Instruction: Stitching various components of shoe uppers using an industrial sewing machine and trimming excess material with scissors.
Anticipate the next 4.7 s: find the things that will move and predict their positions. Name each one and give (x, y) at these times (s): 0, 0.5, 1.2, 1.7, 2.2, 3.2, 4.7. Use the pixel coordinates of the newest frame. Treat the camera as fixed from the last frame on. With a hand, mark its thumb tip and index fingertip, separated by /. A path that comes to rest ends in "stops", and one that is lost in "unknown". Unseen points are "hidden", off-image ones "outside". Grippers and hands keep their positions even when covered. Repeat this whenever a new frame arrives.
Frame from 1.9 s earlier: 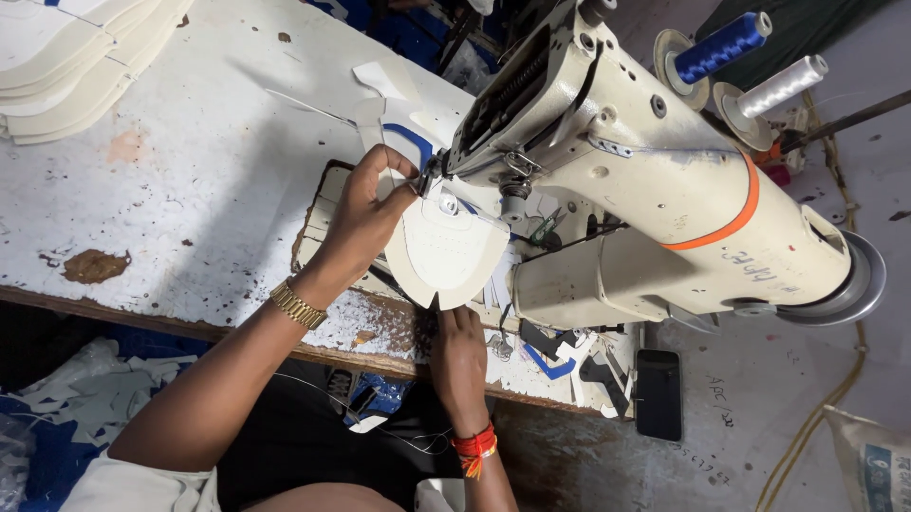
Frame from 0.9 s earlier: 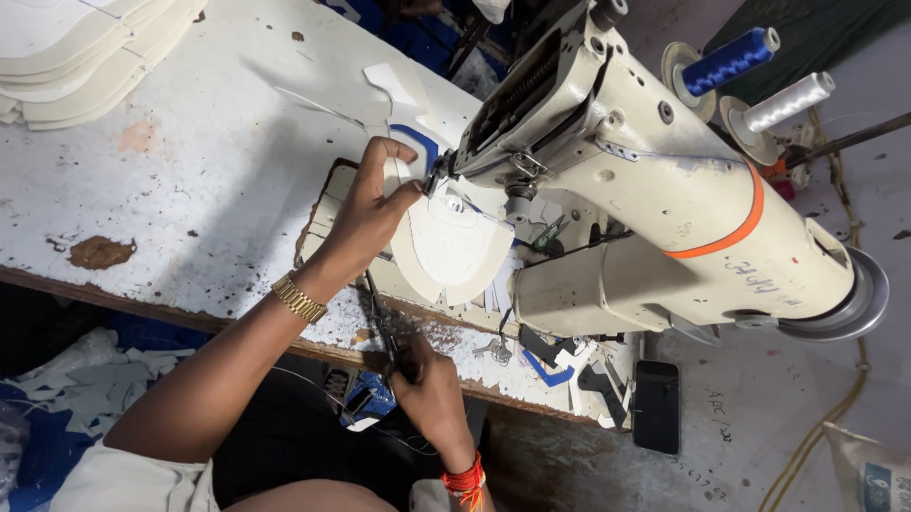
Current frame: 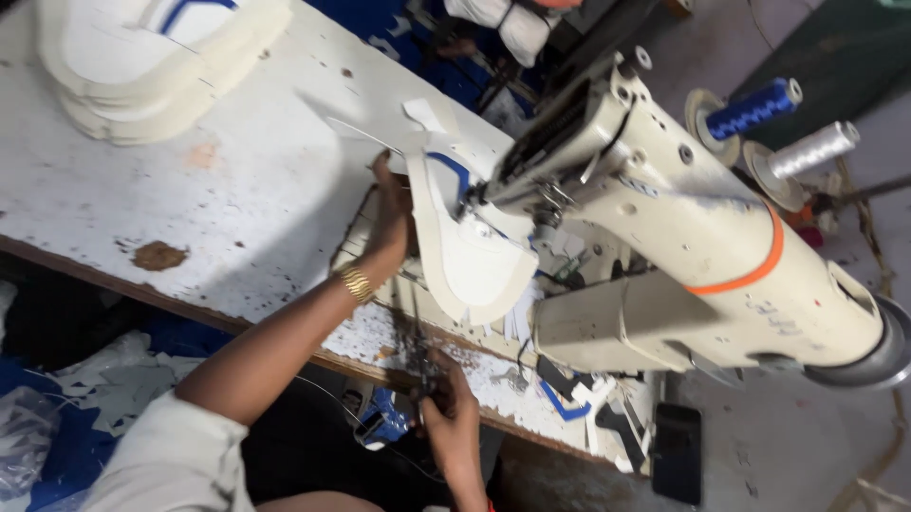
black metal scissors: (421, 358) (391, 306) (365, 266) (377, 301) (439, 319) hidden hidden
white shoe upper with blue stripes: (467, 246) (469, 238) (453, 235) (444, 230) (455, 234) (432, 235) (438, 207)
white shoe upper with blue stripes: (427, 125) (381, 141) (365, 135) (374, 90) hidden hidden hidden
left hand: (431, 176)/(391, 146) (387, 206)/(378, 193) (369, 208)/(367, 196) (350, 179)/(328, 131) (440, 195)/(446, 191) (430, 221)/(434, 196) (429, 199)/(432, 171)
right hand: (423, 401)/(430, 354) (406, 352)/(415, 298) (394, 315)/(391, 257) (391, 350)/(393, 299) (451, 363)/(458, 321) (462, 255)/(459, 209) (446, 243)/(458, 197)

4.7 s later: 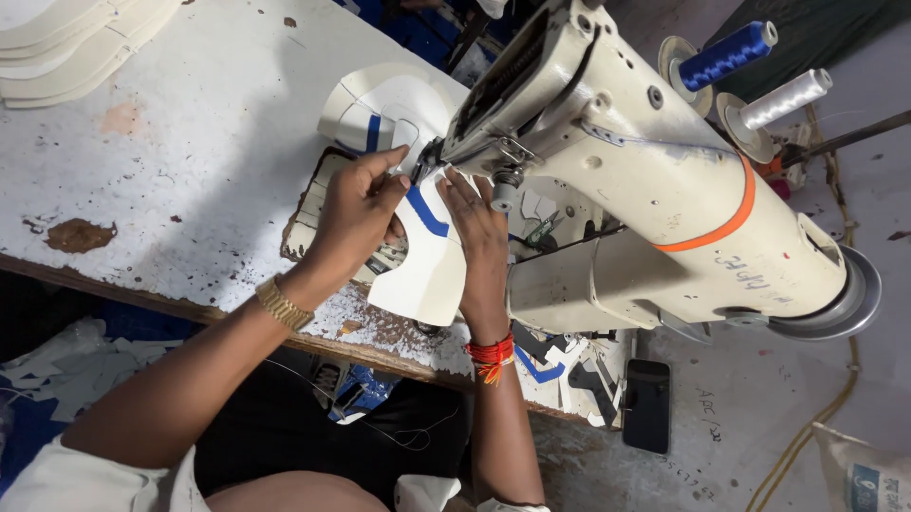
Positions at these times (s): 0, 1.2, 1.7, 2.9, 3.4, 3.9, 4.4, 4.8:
white shoe upper with blue stripes: (416, 192) (419, 171) (440, 192) (418, 185) stops
white shoe upper with blue stripes: (36, 14) (36, 14) (36, 14) outside (233, 288) (275, 316) (285, 315) (284, 315)
blue angled trim strip: hidden hidden hidden hidden hidden hidden (505, 236) (534, 221)
left hand: (407, 182)/(409, 150) (411, 189)/(403, 157) (425, 157)/(437, 146) (148, 33)/outside (310, 364)/(270, 308) (230, 318)/(230, 305) (236, 314)/(233, 297) (240, 308)/(233, 287)
right hand: (426, 229)/(438, 179) (451, 235)/(448, 182) (451, 240)/(458, 189) (433, 327)/(445, 306) (305, 307)/(301, 263) (341, 331)/(342, 289) (504, 248)/(499, 227) (499, 247)/(496, 237)

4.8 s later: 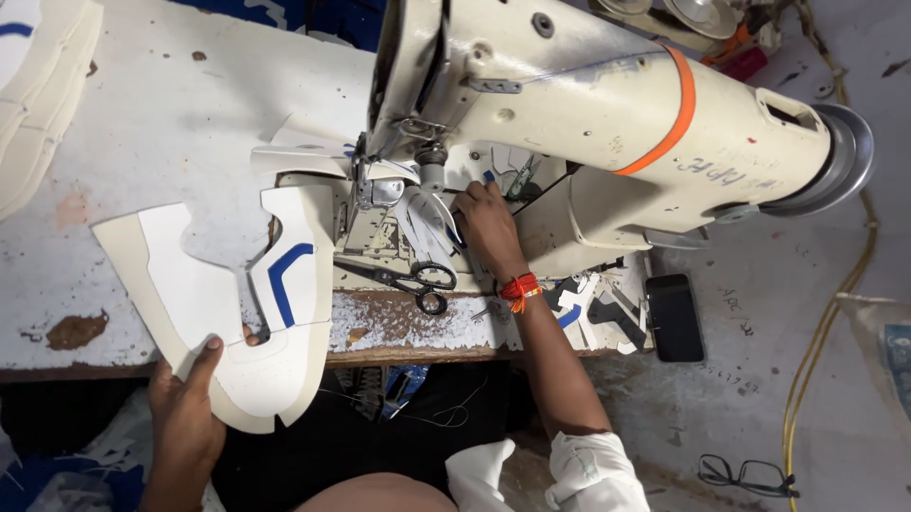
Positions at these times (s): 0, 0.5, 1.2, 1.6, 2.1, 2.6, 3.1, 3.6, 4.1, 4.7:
white shoe upper with blue stripes: (253, 338) (208, 367) (195, 377) (185, 378) (182, 379) (176, 391) (137, 408) (152, 408) (151, 409) (167, 409)
blue angled trim strip: (488, 182) (496, 271) (203, 310) (205, 308) (201, 308) (194, 307) (199, 306) (218, 300) stops
left hand: (219, 344)/(209, 325) (213, 362)/(210, 342) (218, 356)/(226, 339) (222, 356)/(222, 338) (224, 355)/(217, 336) (225, 359)/(209, 335) (227, 360)/(208, 334) (233, 363)/(216, 333) (232, 361)/(195, 325) (241, 357)/(247, 341)
right hand: (461, 217)/(456, 208) (499, 274)/(511, 283) (219, 316)/(199, 307) (224, 314)/(202, 305) (226, 308)/(201, 299) (214, 320)/(185, 305) (195, 313)/(175, 251) (221, 310)/(220, 252) (226, 307)/(226, 262) (224, 309)/(213, 293)

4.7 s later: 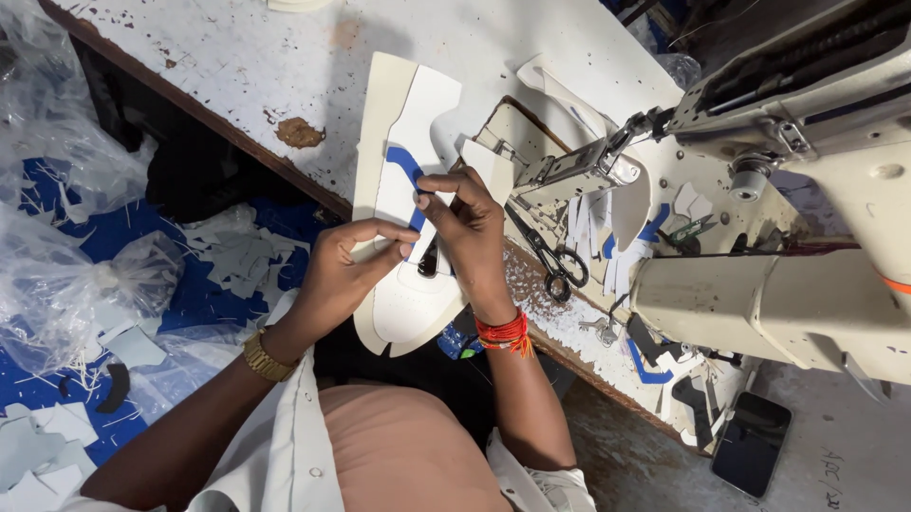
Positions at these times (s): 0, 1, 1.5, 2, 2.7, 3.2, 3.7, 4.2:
white shoe upper with blue stripes: (423, 273) (424, 302) (422, 243) (449, 186) (454, 152) (467, 149) (488, 199) (505, 202)
blue angled trim strip: (421, 188) (478, 237) (509, 241) (530, 192) (536, 175) (548, 161) (557, 171) (559, 159)
left hand: (407, 249)/(417, 238) (428, 285)/(454, 274) (465, 234)/(491, 237) (498, 174)/(515, 184) (509, 148)/(520, 158) (504, 137)/(517, 146) (524, 174)/(540, 172) (533, 173)/(554, 163)
right hand: (418, 201)/(419, 183) (488, 228)/(487, 193) (537, 240)/(547, 215) (562, 194)/(575, 172) (568, 188)/(583, 161) (575, 179)/(600, 148) (553, 200)/(591, 157) (553, 209)/(585, 164)

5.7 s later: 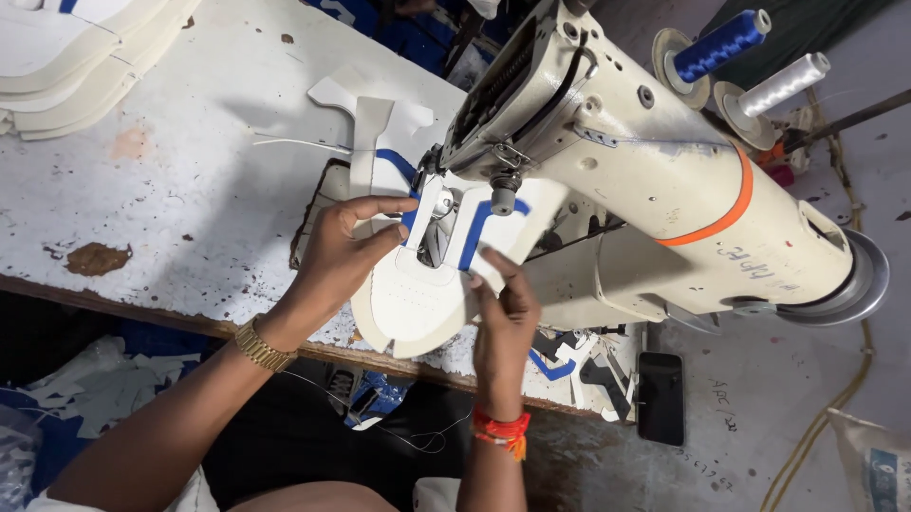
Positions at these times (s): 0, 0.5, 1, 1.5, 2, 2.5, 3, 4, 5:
black metal scissors: (378, 275) (378, 275) (378, 275) (378, 275) (378, 275) (391, 294) (376, 335) (365, 303) (380, 295)
white shoe upper with blue stripes: (336, 102) (336, 102) (336, 102) (336, 102) (336, 102) (336, 102) (267, 97) (317, 86) (317, 86)
white shoe upper with blue stripes: (427, 262) (439, 243) (442, 225) (446, 226) (441, 223) (439, 223) (451, 217) (444, 213) (417, 209)
blue angled trim strip: (408, 179) (420, 160) (422, 143) (418, 143) (416, 142) (409, 157) (409, 157) (409, 157) (340, 197)
left hand: (406, 232)/(416, 207) (417, 209)/(416, 198) (416, 183)/(413, 174) (416, 177)/(410, 172) (410, 179)/(407, 174) (369, 179)/(332, 153) (337, 182)/(311, 136) (312, 172)/(279, 127) (404, 186)/(398, 185)
right hand: (475, 278)/(489, 250) (477, 253)/(489, 232) (509, 234)/(525, 209) (890, 252)/(887, 247) (787, 330)/(769, 313) (450, 338)/(445, 298) (406, 367)/(410, 320) (372, 336)/(375, 285) (419, 268)/(431, 216)

